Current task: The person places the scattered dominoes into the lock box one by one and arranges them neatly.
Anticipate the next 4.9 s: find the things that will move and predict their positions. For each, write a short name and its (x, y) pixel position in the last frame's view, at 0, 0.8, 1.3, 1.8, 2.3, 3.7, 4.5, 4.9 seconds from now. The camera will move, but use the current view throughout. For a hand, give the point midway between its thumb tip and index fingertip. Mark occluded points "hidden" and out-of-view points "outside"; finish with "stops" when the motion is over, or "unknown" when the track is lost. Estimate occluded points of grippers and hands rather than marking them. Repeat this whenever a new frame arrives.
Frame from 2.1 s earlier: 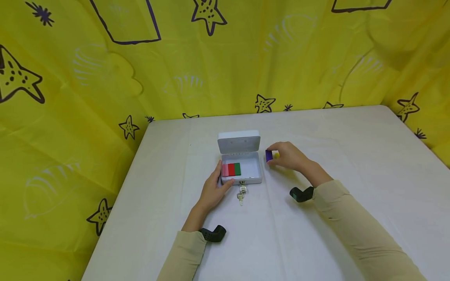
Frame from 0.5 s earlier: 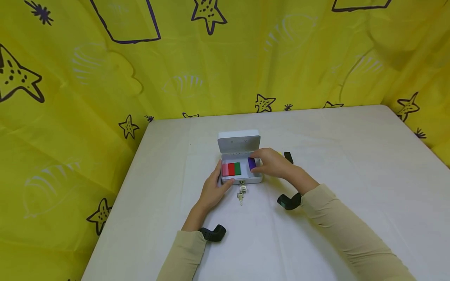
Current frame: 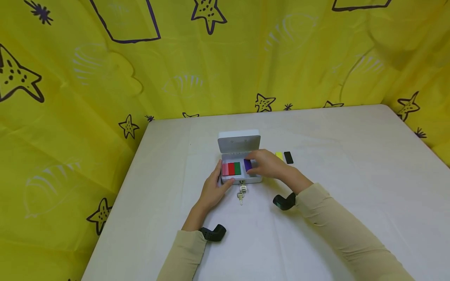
right hand: (249, 167) (245, 170) (244, 169) (245, 170) (244, 170) (257, 160) (270, 159) (276, 158)

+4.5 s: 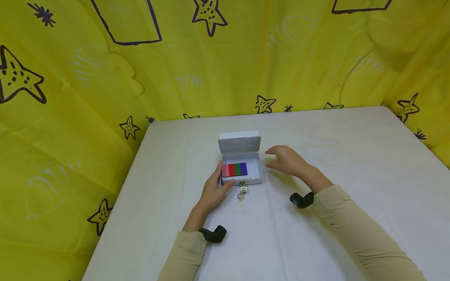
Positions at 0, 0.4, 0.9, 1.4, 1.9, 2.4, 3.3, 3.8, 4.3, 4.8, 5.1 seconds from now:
yellow domino: (279, 158) (279, 158) (279, 159) (280, 159) (279, 159) (280, 159) (274, 158) (268, 159) (260, 162) (252, 167) (250, 167)
right hand: (270, 160) (276, 159) (280, 159) (282, 159) (282, 160) (283, 160) (277, 160) (270, 161) (262, 164) (253, 169) (252, 170)

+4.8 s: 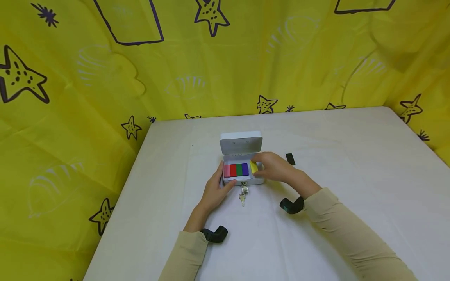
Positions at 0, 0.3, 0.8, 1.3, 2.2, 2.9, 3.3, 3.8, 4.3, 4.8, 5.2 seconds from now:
right hand: (255, 169) (253, 170) (253, 171) (254, 173) (253, 173) (253, 173) (257, 166) (267, 161) (281, 159) (290, 160) (292, 160)

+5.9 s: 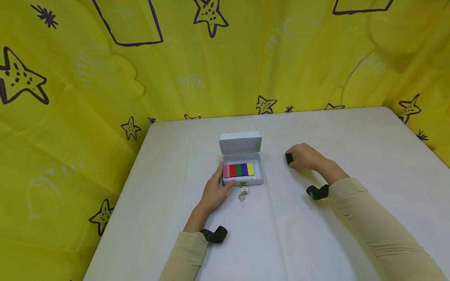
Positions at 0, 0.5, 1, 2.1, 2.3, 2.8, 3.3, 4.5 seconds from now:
black domino: (289, 158) (280, 158) (267, 161) (257, 167) (257, 167) (257, 168) (257, 167) hidden
right hand: (291, 160) (283, 160) (270, 162) (257, 169) unknown

